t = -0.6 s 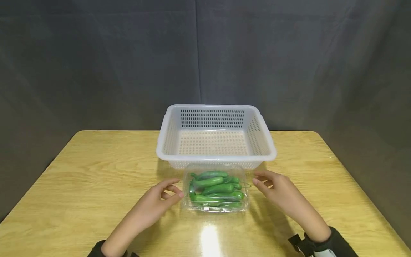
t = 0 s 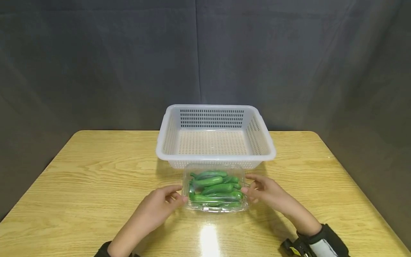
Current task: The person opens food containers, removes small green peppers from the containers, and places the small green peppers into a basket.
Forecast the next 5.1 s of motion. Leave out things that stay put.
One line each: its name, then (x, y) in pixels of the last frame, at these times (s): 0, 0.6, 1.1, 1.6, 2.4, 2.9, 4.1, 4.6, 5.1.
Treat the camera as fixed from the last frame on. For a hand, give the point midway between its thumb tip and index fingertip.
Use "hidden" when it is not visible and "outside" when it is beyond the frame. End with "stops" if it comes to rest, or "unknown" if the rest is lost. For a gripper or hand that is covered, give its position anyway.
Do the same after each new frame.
left hand: (189, 188) (192, 191) (193, 198) (197, 197) (196, 194) (195, 192) stops

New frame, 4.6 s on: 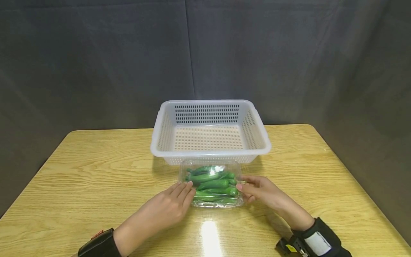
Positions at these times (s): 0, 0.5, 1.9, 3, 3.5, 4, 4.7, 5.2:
left hand: (191, 189) (190, 188) (211, 191) (225, 193) (233, 195) (235, 194) stops

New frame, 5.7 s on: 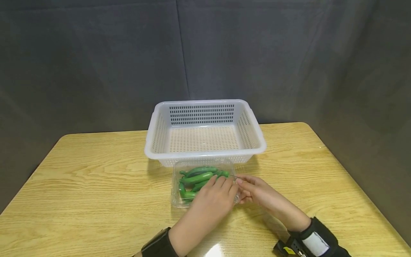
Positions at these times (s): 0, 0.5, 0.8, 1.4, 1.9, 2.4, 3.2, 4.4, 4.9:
left hand: (231, 186) (232, 186) (234, 186) (237, 186) (237, 188) (237, 189) (236, 186) (223, 179) (219, 177)

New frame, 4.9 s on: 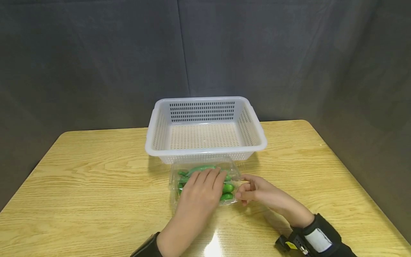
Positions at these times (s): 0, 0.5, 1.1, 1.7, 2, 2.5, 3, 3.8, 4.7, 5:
clear plastic clamshell container of green peppers: (205, 182) (206, 184) (208, 188) (210, 193) (210, 195) (206, 200) (205, 201) (195, 201) (190, 199) (190, 197)
left hand: (219, 174) (218, 171) (214, 168) (211, 168) (208, 168) (198, 164) (177, 159) (156, 175) (144, 185) (144, 184)
right hand: (237, 180) (236, 185) (239, 183) (241, 179) (240, 178) (242, 174) (243, 172) (239, 169) (236, 166) (236, 165)

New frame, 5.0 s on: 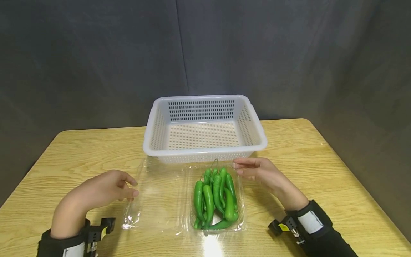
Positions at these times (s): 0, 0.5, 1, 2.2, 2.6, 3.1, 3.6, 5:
small green pepper: (209, 203) (209, 203) (209, 203) (209, 203) (209, 203) (209, 203) (209, 203) (206, 193)
left hand: (142, 184) (147, 187) (150, 189) (150, 176) (175, 183) (186, 208) (188, 216) (187, 221)
right hand: (236, 164) (238, 161) (240, 160) (249, 157) (246, 163) (233, 171) (219, 190) (214, 197)

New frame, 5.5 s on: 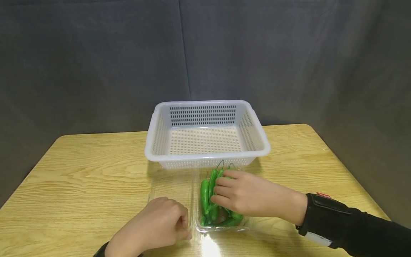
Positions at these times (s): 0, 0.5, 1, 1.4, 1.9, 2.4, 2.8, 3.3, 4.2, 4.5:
small green pepper: (213, 188) (217, 178) (217, 164) (224, 154) (230, 149) (230, 146) (231, 146) (231, 149) hidden hidden
right hand: (218, 193) (220, 171) (220, 160) (228, 150) (233, 147) (232, 144) (230, 146) (229, 149) (230, 150) (229, 146)

